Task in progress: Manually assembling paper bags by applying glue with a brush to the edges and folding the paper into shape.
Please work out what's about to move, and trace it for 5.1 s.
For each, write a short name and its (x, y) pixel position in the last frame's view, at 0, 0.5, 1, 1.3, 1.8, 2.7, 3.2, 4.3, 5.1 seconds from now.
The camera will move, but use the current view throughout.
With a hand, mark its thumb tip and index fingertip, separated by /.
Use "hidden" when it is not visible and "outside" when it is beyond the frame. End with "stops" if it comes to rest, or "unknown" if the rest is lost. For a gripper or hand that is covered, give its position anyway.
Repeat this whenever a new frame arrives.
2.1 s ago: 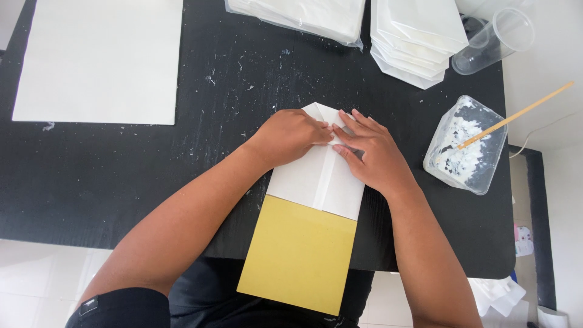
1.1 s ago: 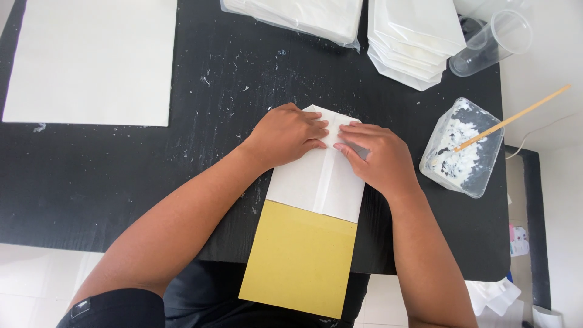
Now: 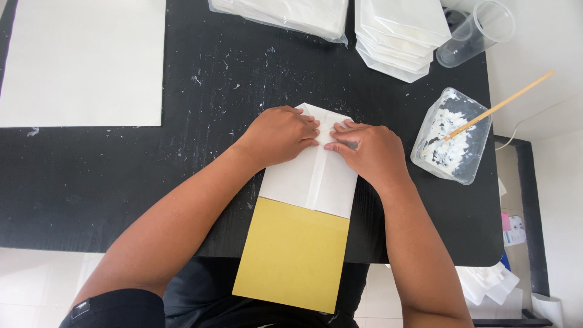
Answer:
long wooden glue brush: (494, 109) (494, 109) (496, 108) (533, 105) (570, 103) (575, 118) (569, 119) (578, 118) (539, 102)
left hand: (313, 142)/(316, 133) (314, 145)/(315, 98) (313, 140)/(307, 119) stops
right hand: (330, 145)/(331, 135) (445, 102)/(431, 112) (495, 108)/(491, 108) (524, 110)/(524, 104) (544, 108)/(543, 109) (568, 119)/(563, 117) (571, 117)/(561, 118) (559, 117)/(560, 116) (519, 106)/(518, 101)

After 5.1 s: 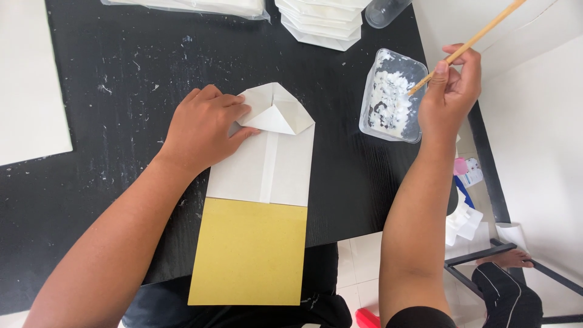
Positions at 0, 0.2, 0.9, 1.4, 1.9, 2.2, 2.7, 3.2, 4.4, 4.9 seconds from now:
white paper bag with yellow card insert: (258, 193) (258, 193) (258, 193) (259, 193) (258, 193) (267, 203) stops
long wooden glue brush: (460, 52) (479, 51) (474, 52) (496, 76) (488, 71) (474, 73) (406, 77) (369, 90) (372, 98) (369, 101)
left hand: (256, 131)/(245, 112) (256, 132)/(244, 113) (257, 131)/(246, 111) (256, 131)/(244, 111) (256, 132)/(245, 113) (267, 143)/(252, 117) (281, 167)/(288, 135) (283, 193)/(292, 164) (287, 194)/(285, 173) (286, 195)/(283, 174)
right hand: (445, 59)/(445, 54) (456, 64)/(458, 45) (463, 57)/(466, 38) (518, 74)/(543, 48) (489, 75)/(507, 53) (507, 71)/(499, 52) (415, 73)/(410, 70) (363, 95)/(361, 90) (353, 106)/(353, 103) (350, 109)/(349, 108)

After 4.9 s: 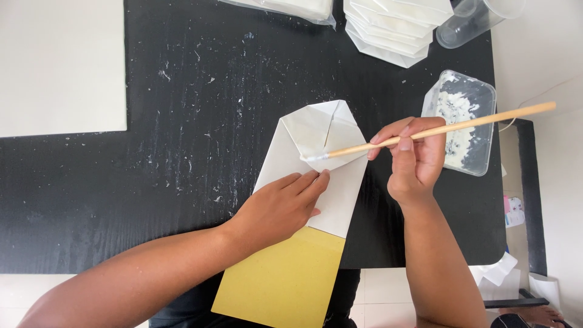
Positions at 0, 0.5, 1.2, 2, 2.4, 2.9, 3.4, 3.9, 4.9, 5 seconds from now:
white paper bag with yellow card insert: (298, 218) (298, 217) (319, 226) stops
long wooden glue brush: (431, 132) (453, 132) (455, 130) (426, 131) (429, 130) (430, 131) (447, 129) (454, 133) (451, 131) (471, 131)
left hand: (317, 212)/(317, 187) (306, 180)/(312, 153) (302, 195)/(314, 158) (301, 196)/(305, 167) stops
right hand: (407, 137)/(406, 135) (427, 137)/(423, 134) (432, 129)/(441, 121) (395, 139)/(402, 130) (397, 139)/(403, 130) (397, 141)/(403, 132) (412, 138)/(418, 129) (414, 139)/(421, 132) (421, 136)/(429, 130) (435, 132)/(447, 125)

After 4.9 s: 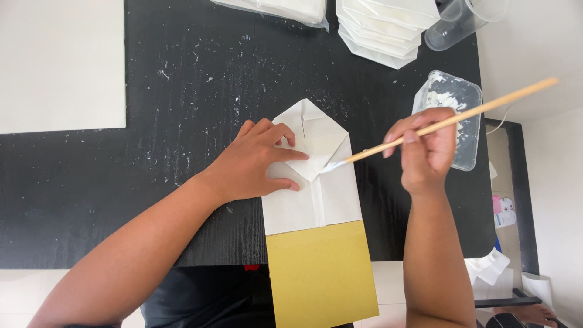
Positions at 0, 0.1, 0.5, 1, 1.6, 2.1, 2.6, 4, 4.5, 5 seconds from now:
long wooden glue brush: (439, 125) (457, 124) (420, 125) (421, 129) (412, 136) (424, 133) (489, 125) (473, 87) stops
left hand: (298, 192)/(301, 160) (298, 193)/(302, 160) (298, 192)/(301, 160) (299, 193)/(301, 161) (300, 194)/(301, 159) (299, 192)/(301, 160) (297, 191)/(307, 160) (289, 168)/(298, 153) (288, 160)/(294, 151) (284, 152)/(298, 143)
right hand: (412, 130)/(419, 124) (424, 126)/(435, 120) (389, 135)/(396, 130) (397, 135)/(404, 130) (379, 142)/(387, 141) (394, 140)/(399, 137) (493, 114)/(500, 111) (341, 157)/(330, 141) (324, 161)/(317, 138) (321, 150)/(312, 145)

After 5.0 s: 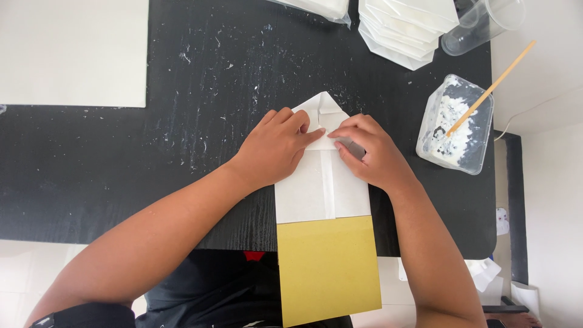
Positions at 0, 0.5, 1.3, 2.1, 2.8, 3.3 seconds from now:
white paper bag with yellow card insert: (323, 211) (323, 212) (314, 197) (311, 197) (311, 200) (307, 194)
left hand: (301, 143)/(315, 136) (294, 152)/(298, 148) (299, 152)/(304, 129) (293, 148)/(296, 123) (290, 142)/(296, 121) (274, 116)/(289, 108)
right hand: (338, 143)/(330, 138) (330, 149)/(315, 132) (324, 143)/(319, 126) (325, 143)/(320, 118) (321, 139)/(315, 115) (320, 130)/(315, 104)

